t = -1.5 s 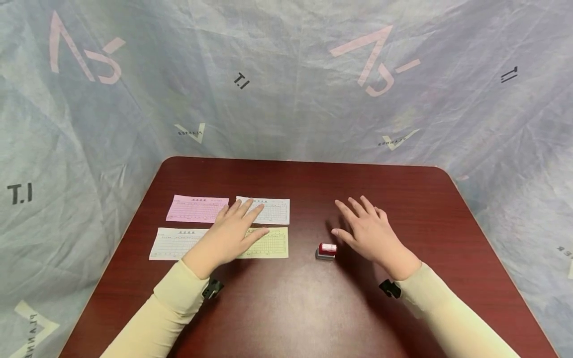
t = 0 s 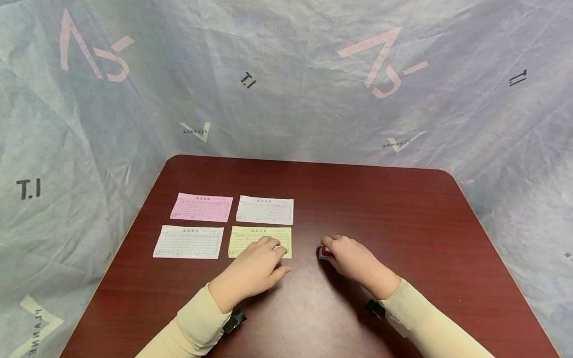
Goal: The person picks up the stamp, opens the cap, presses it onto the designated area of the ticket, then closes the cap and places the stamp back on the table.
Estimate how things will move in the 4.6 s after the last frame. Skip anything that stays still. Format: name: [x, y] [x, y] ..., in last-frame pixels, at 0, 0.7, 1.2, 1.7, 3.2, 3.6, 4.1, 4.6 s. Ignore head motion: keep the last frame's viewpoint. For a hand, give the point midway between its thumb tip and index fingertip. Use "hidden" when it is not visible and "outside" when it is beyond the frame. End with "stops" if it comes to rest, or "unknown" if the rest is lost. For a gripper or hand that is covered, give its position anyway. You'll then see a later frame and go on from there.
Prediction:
red stamp: [326, 253] [316, 251] [311, 255] [312, 253] [309, 249] stops
left hand: [288, 263] [297, 260] [303, 263] [301, 261] [296, 258] [299, 257] [295, 261] [300, 256]
right hand: [329, 254] [315, 256] [307, 261] [312, 260] [307, 254] stops

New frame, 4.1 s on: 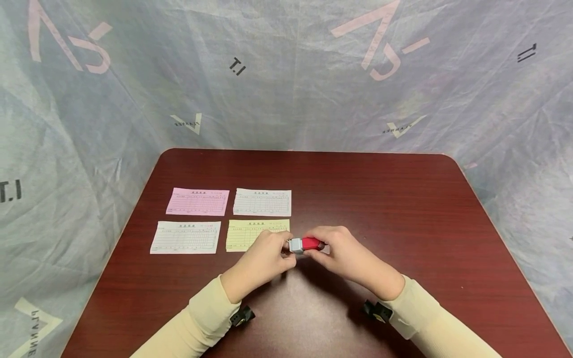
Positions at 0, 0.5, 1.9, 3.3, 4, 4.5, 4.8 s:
red stamp: [306, 244] [307, 243] [325, 232] [326, 231] [326, 232] [322, 236] [321, 239]
small white stamp cap: hidden [288, 244] [306, 278] stops
left hand: [292, 255] [298, 250] [308, 283] [303, 266] [263, 254] [267, 258] [267, 257]
right hand: [305, 249] [306, 249] [324, 237] [328, 232] [326, 234] [323, 239] [321, 240]

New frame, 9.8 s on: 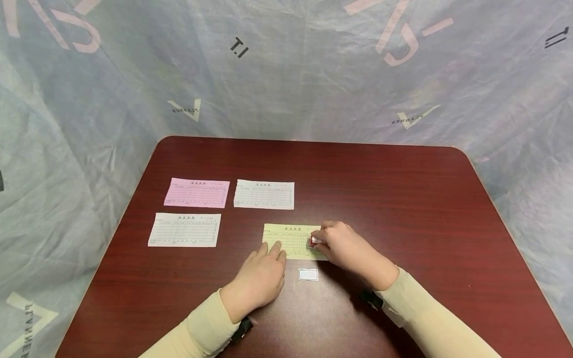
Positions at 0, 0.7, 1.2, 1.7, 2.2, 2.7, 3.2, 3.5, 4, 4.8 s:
red stamp: [314, 242] [314, 242] [314, 241] [317, 239] [332, 228] [343, 228] [352, 227] [353, 230] stops
yellow ticket: [295, 242] [294, 242] [294, 241] [296, 242] [304, 238] [318, 234] [330, 228] [333, 225] [338, 219] [343, 208]
left hand: [284, 264] [283, 264] [282, 263] [283, 264] [291, 258] [302, 257] [314, 251] [317, 245] [322, 238] [328, 225]
right hand: [314, 247] [314, 246] [314, 246] [318, 240] [335, 229] [344, 228] [355, 227] [356, 231] stops

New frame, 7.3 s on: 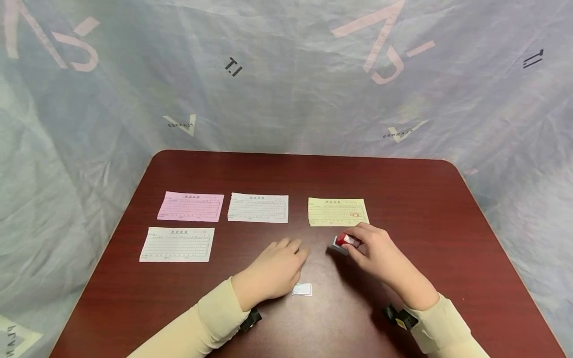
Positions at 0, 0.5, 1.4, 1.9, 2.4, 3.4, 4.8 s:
red stamp: [344, 242] [340, 245] [335, 244] [335, 244] stops
left hand: [305, 259] [304, 273] [293, 272] [277, 256] [264, 242] [246, 226] [249, 233]
right hand: [345, 243] [340, 247] [335, 246] [335, 246] stops

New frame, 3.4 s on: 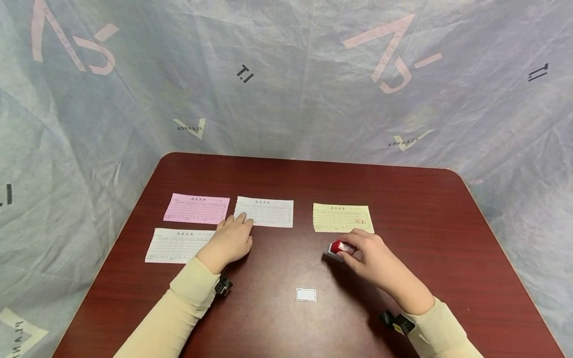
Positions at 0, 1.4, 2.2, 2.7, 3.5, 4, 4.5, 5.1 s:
red stamp: [339, 249] [336, 246] [332, 245] [331, 246] [326, 247] [322, 251] [314, 256] [312, 261]
white ticket: [263, 212] [267, 216] [270, 226] [273, 235] [277, 244] [283, 251] [288, 258] [289, 260]
left hand: [251, 230] [254, 236] [257, 247] [260, 256] [266, 266] [270, 274] [274, 281] [277, 285]
right hand: [340, 250] [336, 249] [332, 246] [331, 248] [328, 246] [324, 249] [315, 256] [311, 260]

